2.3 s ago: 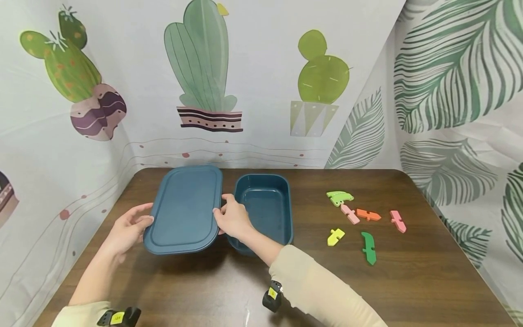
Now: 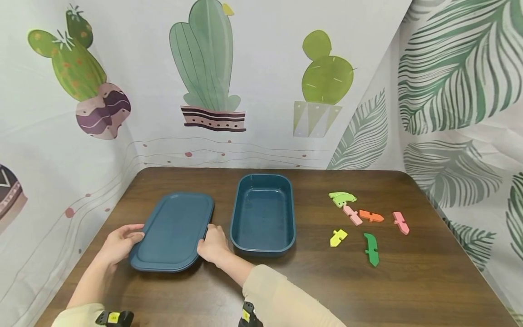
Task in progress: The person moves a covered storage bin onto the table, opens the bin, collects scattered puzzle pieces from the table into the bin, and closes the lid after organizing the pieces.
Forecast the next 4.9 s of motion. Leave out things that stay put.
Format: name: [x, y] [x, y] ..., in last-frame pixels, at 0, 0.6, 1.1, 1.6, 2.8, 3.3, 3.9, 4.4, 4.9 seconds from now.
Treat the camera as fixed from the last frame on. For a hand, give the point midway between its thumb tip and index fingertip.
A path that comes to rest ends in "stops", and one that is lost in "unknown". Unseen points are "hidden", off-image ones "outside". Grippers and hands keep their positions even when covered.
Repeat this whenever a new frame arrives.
left hand: [144, 232] [147, 232] [147, 234] [148, 235] [150, 236] [149, 231] [151, 223] [161, 218] [172, 213]
right hand: [206, 233] [206, 233] [206, 234] [206, 235] [206, 233] [197, 236] [192, 247] [194, 251] [205, 242]

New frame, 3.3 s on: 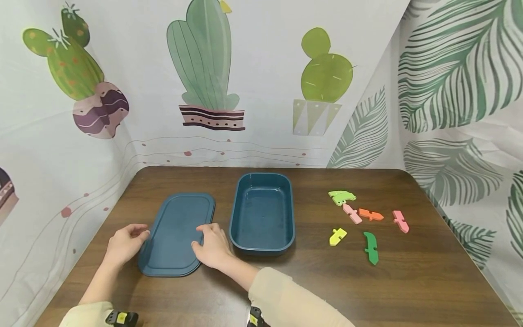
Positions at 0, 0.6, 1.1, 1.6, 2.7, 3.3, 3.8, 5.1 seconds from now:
left hand: [147, 230] [149, 222] [160, 218] [171, 213] [206, 209] [219, 208] [230, 210] [236, 213]
right hand: [196, 236] [191, 247] [193, 251] [204, 242] [236, 233] [259, 232] [273, 230] [309, 230]

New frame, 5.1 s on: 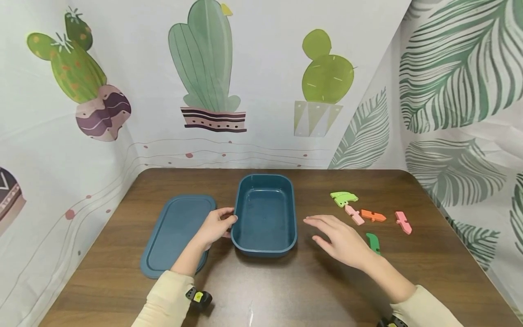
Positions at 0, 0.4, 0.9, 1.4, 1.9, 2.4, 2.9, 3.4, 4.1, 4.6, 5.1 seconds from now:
yellow puzzle piece: [339, 239] [339, 239] [339, 239] [339, 239] [338, 238] [337, 237] [336, 237] [336, 237] [336, 235] [334, 230] [332, 225]
right hand: [311, 231] [319, 235] [327, 240] [332, 241] [334, 242] [334, 243] [334, 243] [334, 243] [333, 241] [332, 235] [330, 230]

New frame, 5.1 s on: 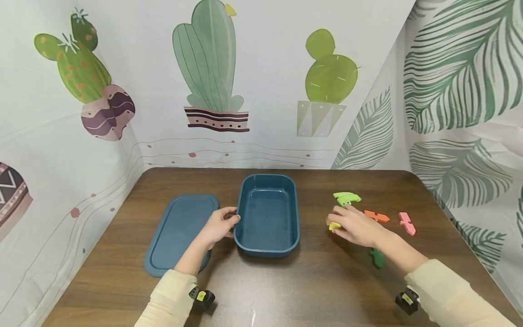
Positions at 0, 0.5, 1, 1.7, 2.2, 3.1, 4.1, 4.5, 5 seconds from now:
yellow puzzle piece: [335, 225] [330, 223] [323, 219] [311, 212] [304, 207] [289, 211] [273, 221] [269, 224] [266, 226]
right hand: [333, 231] [329, 229] [322, 224] [310, 216] [303, 212] [288, 216] [273, 225] [269, 228] [265, 231]

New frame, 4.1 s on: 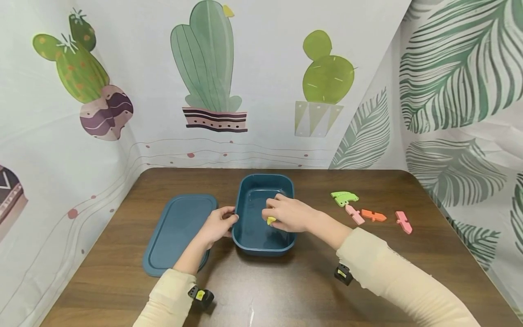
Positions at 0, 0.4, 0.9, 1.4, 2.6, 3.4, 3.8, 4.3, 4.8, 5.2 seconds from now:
yellow puzzle piece: [271, 220] [267, 223] [264, 225] stops
right hand: [271, 224] [267, 227] [263, 230] [263, 231] [261, 226] [277, 225] [288, 224] [305, 224] [321, 226] [332, 228]

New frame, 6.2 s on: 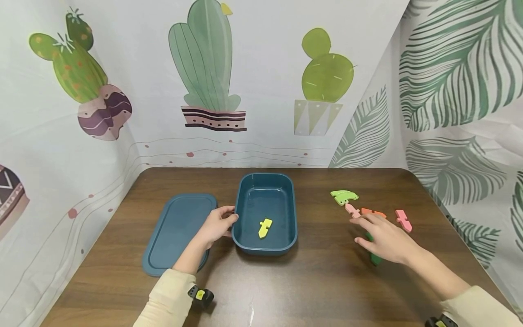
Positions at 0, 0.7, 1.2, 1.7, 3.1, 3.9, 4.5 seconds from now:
dark green puzzle piece: [374, 254] [374, 254] [375, 247] [375, 246] [369, 235] [367, 233] [364, 230]
right hand: [356, 233] [367, 239] [371, 242] [371, 242] [369, 236] [369, 235] [367, 232]

